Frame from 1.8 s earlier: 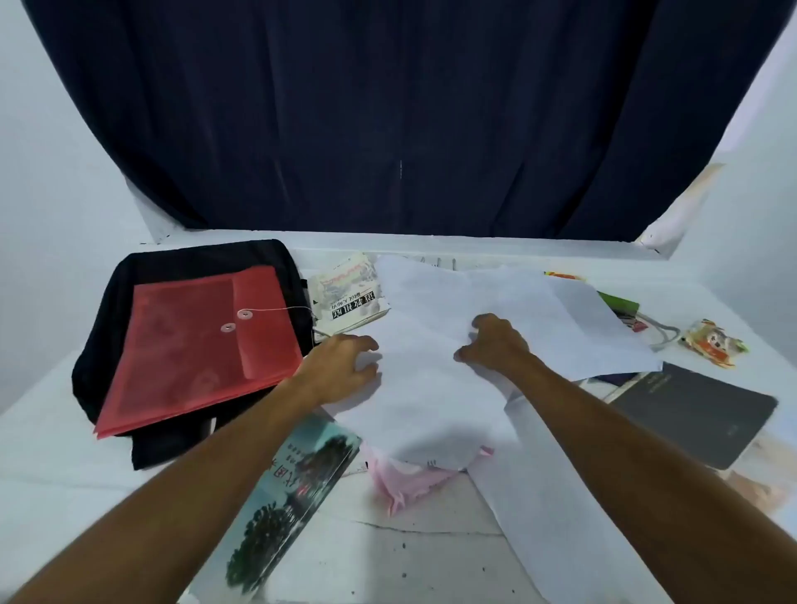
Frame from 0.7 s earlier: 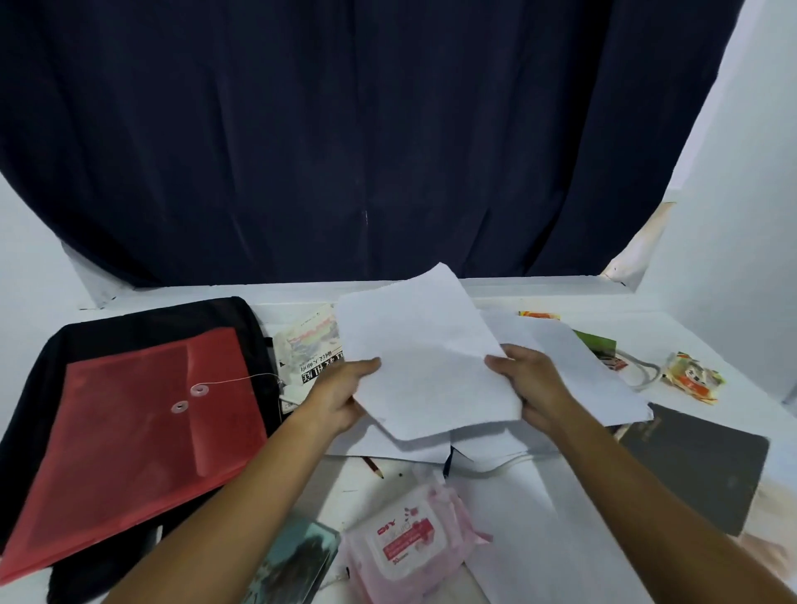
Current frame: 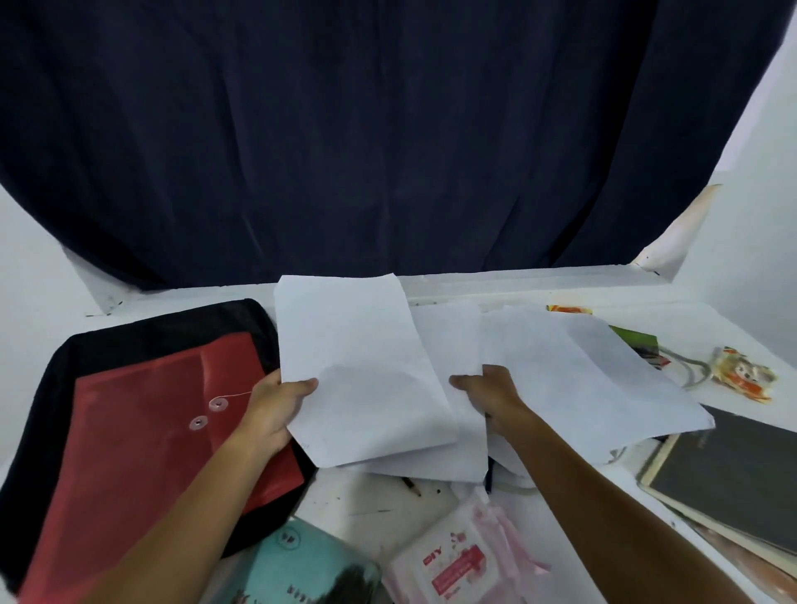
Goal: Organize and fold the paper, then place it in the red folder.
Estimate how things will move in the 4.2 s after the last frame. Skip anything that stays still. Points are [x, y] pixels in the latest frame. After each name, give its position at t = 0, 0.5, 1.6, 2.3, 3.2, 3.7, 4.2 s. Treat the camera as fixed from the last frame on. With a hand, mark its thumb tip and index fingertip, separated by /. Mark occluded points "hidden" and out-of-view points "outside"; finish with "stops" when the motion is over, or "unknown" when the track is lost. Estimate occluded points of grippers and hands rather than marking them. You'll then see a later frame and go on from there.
white paper stack: [359, 370] [399, 357] [496, 339] [447, 321] [540, 269] [565, 259] [545, 279]
white paper sheet: [448, 386] [576, 316] hidden hidden hidden hidden hidden
white paper sheet: [560, 380] [560, 380] [560, 380] [585, 314] hidden hidden hidden
left hand: [319, 387]/[320, 368] [359, 369]/[358, 353] [452, 340]/[450, 314] [418, 324]/[419, 291] [485, 219]/[513, 228] [531, 264]/[504, 246] [502, 285]/[509, 263]
right hand: [449, 383]/[454, 380] [584, 319]/[586, 313] [573, 273]/[565, 301] [593, 291]/[591, 296] [594, 244]/[601, 232] [628, 226]/[635, 227] [639, 298]/[639, 307]

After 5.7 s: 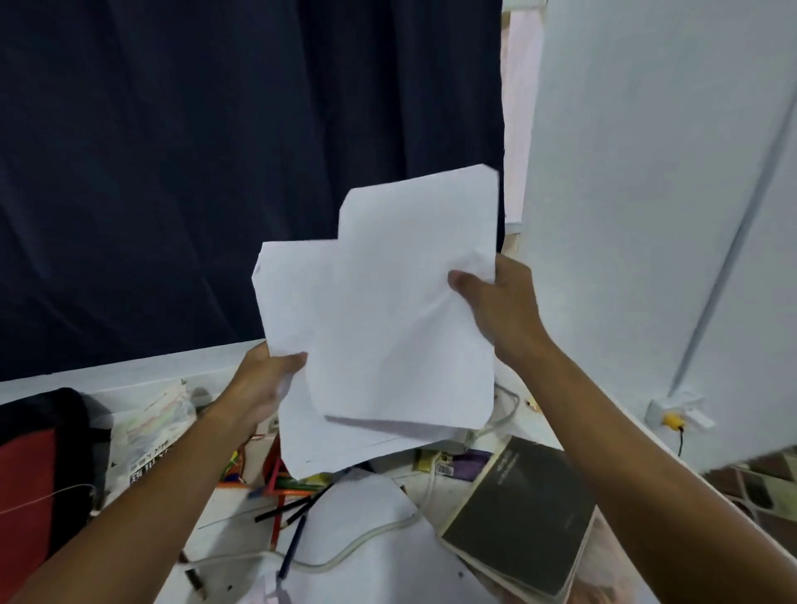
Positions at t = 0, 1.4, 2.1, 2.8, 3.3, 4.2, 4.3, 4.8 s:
white paper stack: [305, 349] [271, 478] [207, 556] [320, 496] [394, 488] [500, 483] [503, 474] [500, 500]
white paper sheet: [367, 548] [367, 548] outside [537, 570] [594, 479] hidden hidden hidden
left hand: [312, 358]/[312, 340] [221, 516]/[228, 482] [155, 588]/[167, 547] [277, 512]/[290, 478] [363, 490]/[369, 460] [448, 478]/[447, 446] [450, 479]/[449, 447] [445, 500]/[446, 467]
right hand: [453, 272]/[451, 259] [394, 427]/[391, 441] [404, 543]/[427, 519] [526, 469]/[526, 452] [606, 386]/[601, 365] [559, 429]/[568, 407] [563, 440]/[551, 421] [538, 455]/[525, 434]

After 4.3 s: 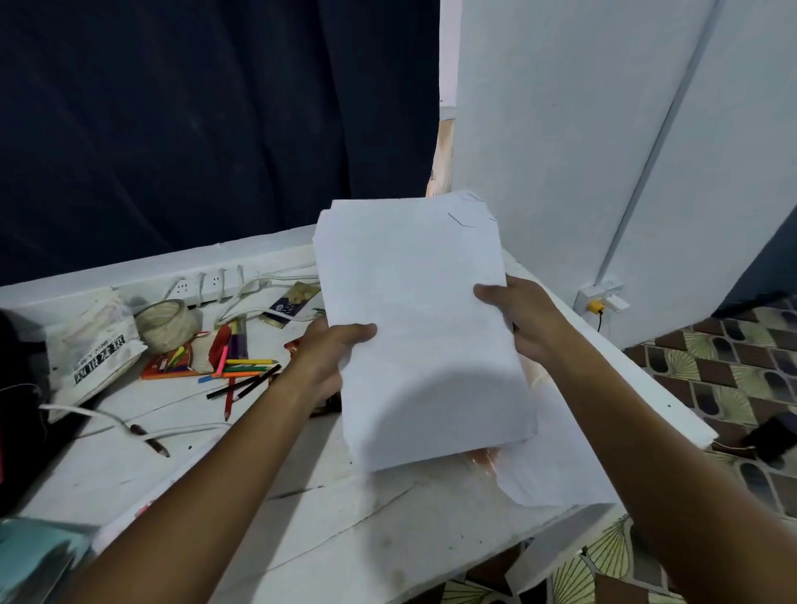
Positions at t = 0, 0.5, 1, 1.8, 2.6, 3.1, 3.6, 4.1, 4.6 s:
white paper stack: [423, 330] [421, 350] [418, 342] [484, 357] [506, 319] [563, 284] [487, 262] [268, 332] [268, 436]
white paper sheet: [557, 455] [557, 455] [557, 455] [614, 432] [699, 271] [642, 273] hidden hidden hidden
left hand: [376, 337]/[378, 315] [373, 355]/[374, 330] [377, 345]/[378, 318] [449, 349]/[448, 320] [479, 314]/[477, 291] [534, 281]/[533, 256] [450, 237]/[437, 222] [198, 371]/[191, 332] [180, 423]/[166, 400]
right hand: [473, 296]/[466, 283] [454, 313]/[442, 296] [495, 305]/[489, 299] [592, 382]/[636, 389] [746, 287]/[745, 279] [675, 276]/[666, 273] [546, 235]/[554, 211] [331, 304]/[326, 290] [332, 365]/[319, 348]

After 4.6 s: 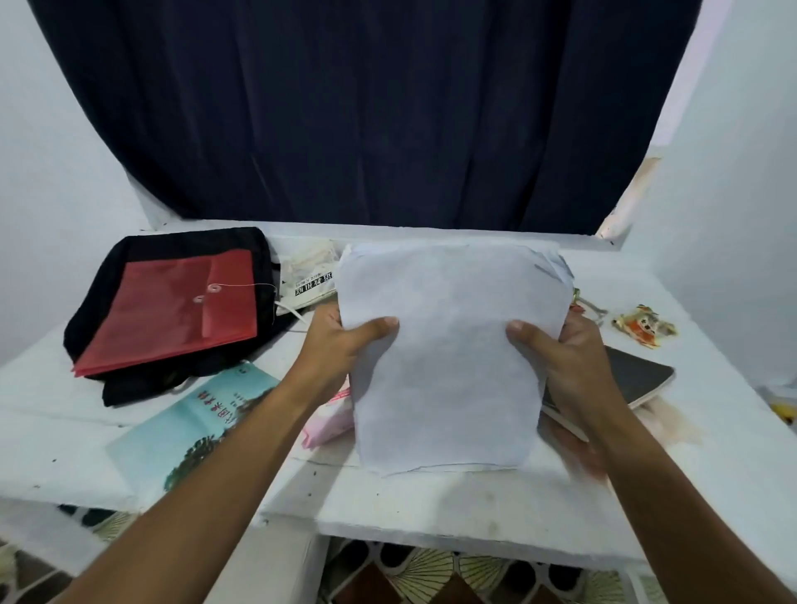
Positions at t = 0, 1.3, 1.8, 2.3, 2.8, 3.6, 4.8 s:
white paper stack: [451, 355] [340, 297] [275, 235] [252, 220] [315, 271] [276, 271] [259, 298]
red plastic folder: [174, 309] [174, 309] [174, 309] [161, 324] [174, 325] [167, 315] [210, 313]
left hand: [397, 325]/[396, 306] [295, 278]/[295, 260] [208, 304]/[195, 315] [244, 288]/[248, 283] [233, 325]/[242, 309] [222, 312]/[222, 279] [235, 302]/[237, 274]
right hand: [513, 322]/[507, 306] [385, 280]/[378, 271] [311, 234]/[307, 227] [286, 221]/[281, 215] [343, 249]/[336, 251] [309, 250]/[311, 252] [273, 294]/[266, 291]

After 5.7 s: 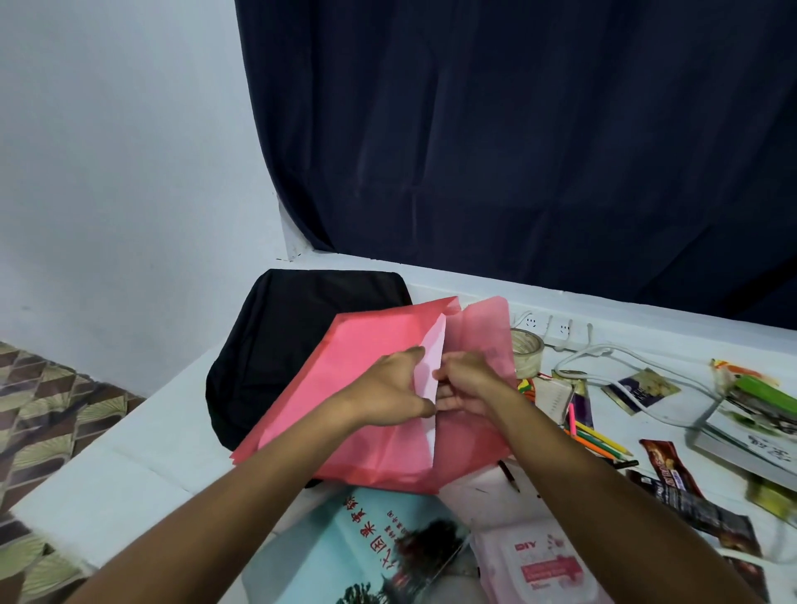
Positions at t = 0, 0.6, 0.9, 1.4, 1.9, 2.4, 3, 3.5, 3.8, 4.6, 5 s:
white paper stack: [405, 380] [369, 409] [377, 387] [376, 286] [417, 388] [460, 428] [468, 382] [450, 438] [446, 508] [421, 497] [435, 519]
red plastic folder: [367, 392] [372, 413] [381, 390] [378, 282] [418, 388] [449, 425] [457, 380] [444, 437] [440, 508] [421, 497] [428, 518]
left hand: [435, 403]/[434, 364] [335, 368]/[311, 359] [327, 362]/[333, 358] [350, 306]/[352, 301] [226, 304]/[313, 314] [418, 379]/[430, 357] [428, 345]/[439, 314] [393, 414]/[409, 367] [391, 472]/[394, 443] [368, 470]/[375, 446] [379, 459]/[389, 436]
right hand: [437, 378]/[423, 370] [432, 401]/[428, 377] [431, 358]/[428, 344] [443, 322]/[464, 307] [514, 371]/[495, 338] [493, 326]/[482, 314] [412, 316]/[411, 310] [500, 356]/[497, 361] [427, 448]/[407, 420] [446, 464]/[434, 465] [415, 470]/[404, 479]

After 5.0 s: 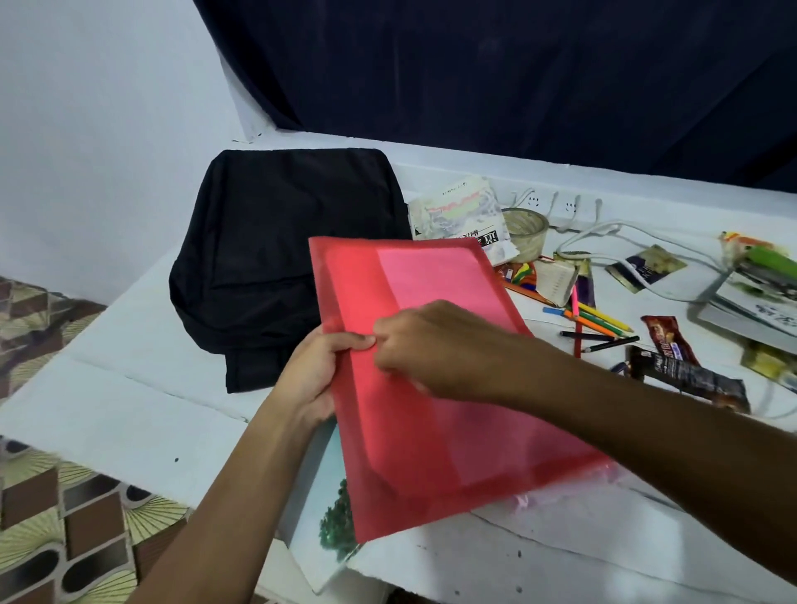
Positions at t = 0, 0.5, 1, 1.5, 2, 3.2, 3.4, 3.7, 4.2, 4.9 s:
white paper stack: [436, 405] [435, 423] [422, 412] [442, 429] [425, 412] [444, 435] [443, 436] [425, 435] [384, 362] [275, 354]
red plastic folder: [430, 405] [429, 417] [416, 412] [435, 423] [425, 412] [437, 429] [437, 436] [424, 428] [377, 355] [276, 344]
left hand: [373, 352]/[383, 328] [355, 329]/[371, 336] [346, 328]/[362, 340] [359, 330]/[380, 341] [349, 329]/[364, 340] [360, 327]/[378, 339] [356, 333]/[376, 345] [355, 329]/[372, 336] [370, 223]/[385, 233] [360, 200]/[339, 184]
right hand: [414, 359]/[402, 369] [392, 328]/[386, 328] [456, 360]/[458, 377] [373, 345]/[369, 347] [423, 338]/[419, 345] [373, 352]/[387, 358] [383, 342]/[392, 347] [414, 314]/[420, 319] [484, 211]/[472, 190] [390, 422]/[408, 357]

